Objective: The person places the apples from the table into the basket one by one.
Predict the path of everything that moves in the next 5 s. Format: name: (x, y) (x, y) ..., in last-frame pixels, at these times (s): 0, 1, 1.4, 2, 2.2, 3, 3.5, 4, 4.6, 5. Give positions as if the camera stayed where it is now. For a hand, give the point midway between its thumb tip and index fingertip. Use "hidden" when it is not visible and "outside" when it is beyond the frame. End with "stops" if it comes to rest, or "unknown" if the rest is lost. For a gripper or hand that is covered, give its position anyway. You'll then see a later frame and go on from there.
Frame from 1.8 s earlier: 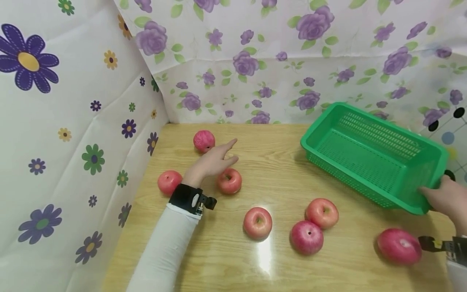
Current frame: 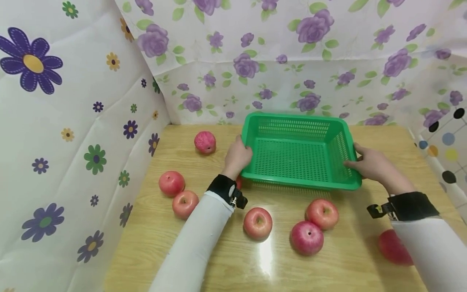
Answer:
oval magenta fruit with a sticker: (398, 247) (398, 247) (398, 247) (398, 247) (398, 247) (398, 244) (399, 231) (391, 194) (355, 155) (331, 143)
right hand: (343, 152) (353, 156) (375, 190) (377, 226) (374, 230) (373, 237) (377, 225) (369, 190) (339, 153) (318, 142)

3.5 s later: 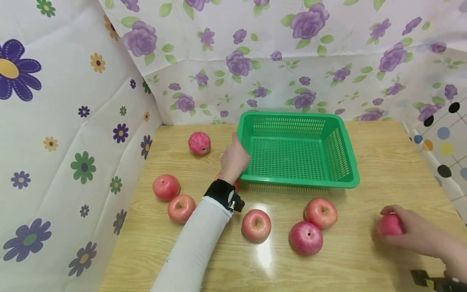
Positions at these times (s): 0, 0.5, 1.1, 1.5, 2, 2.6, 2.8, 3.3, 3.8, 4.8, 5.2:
oval magenta fruit with a sticker: (397, 228) (389, 191) (352, 153) (328, 140) (322, 136) (315, 137) stops
right hand: (374, 223) (366, 188) (336, 151) (314, 141) (307, 140) (302, 140) stops

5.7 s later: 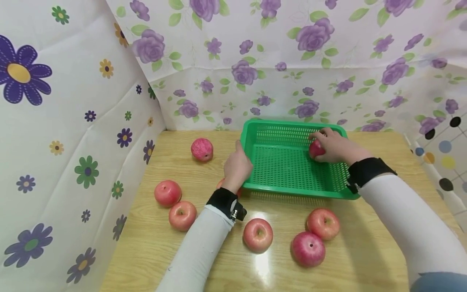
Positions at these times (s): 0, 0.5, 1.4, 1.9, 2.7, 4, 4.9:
large round magenta fruit: (308, 249) (308, 249) (308, 249) (308, 249) (306, 252) (306, 252) (309, 238)
right hand: (307, 148) (312, 150) (310, 213) (296, 250) (298, 253) (297, 256) (294, 245)

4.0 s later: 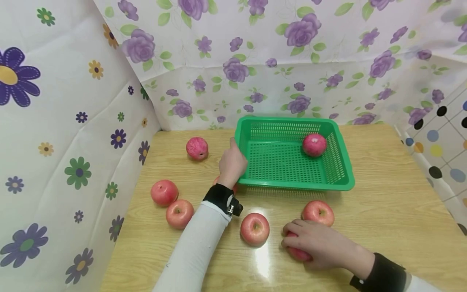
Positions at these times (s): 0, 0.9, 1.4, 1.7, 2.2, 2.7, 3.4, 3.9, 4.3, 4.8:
large round magenta fruit: (301, 244) (304, 230) (306, 211) (307, 203) (313, 184) (316, 169) (316, 170) (316, 172) stops
right hand: (293, 249) (289, 237) (291, 217) (293, 208) (298, 185) (302, 168) (302, 170) (301, 173) stops

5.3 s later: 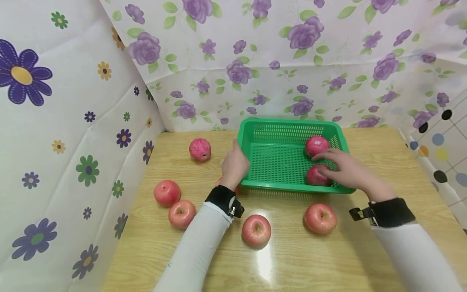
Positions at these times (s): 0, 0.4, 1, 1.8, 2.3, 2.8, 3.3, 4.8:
left hand: (236, 147) (236, 147) (236, 146) (234, 140) (215, 136) (208, 144) (204, 136) (205, 158)
right hand: (311, 164) (342, 158) stops

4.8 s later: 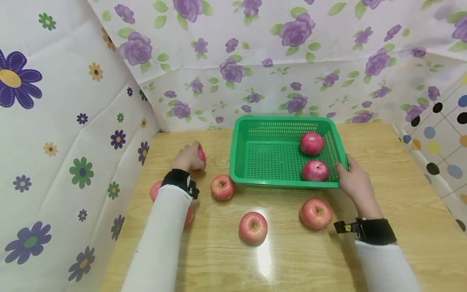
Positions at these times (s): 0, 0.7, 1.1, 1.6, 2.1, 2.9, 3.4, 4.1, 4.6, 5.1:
small wrinkled magenta fruit: (196, 157) (196, 158) (194, 152) (198, 137) (223, 128) (258, 134) (274, 142) (291, 149) (299, 155) (301, 156)
left hand: (200, 158) (200, 156) (199, 150) (203, 134) (227, 127) (259, 133) (277, 142) (294, 150) (301, 157) (302, 158)

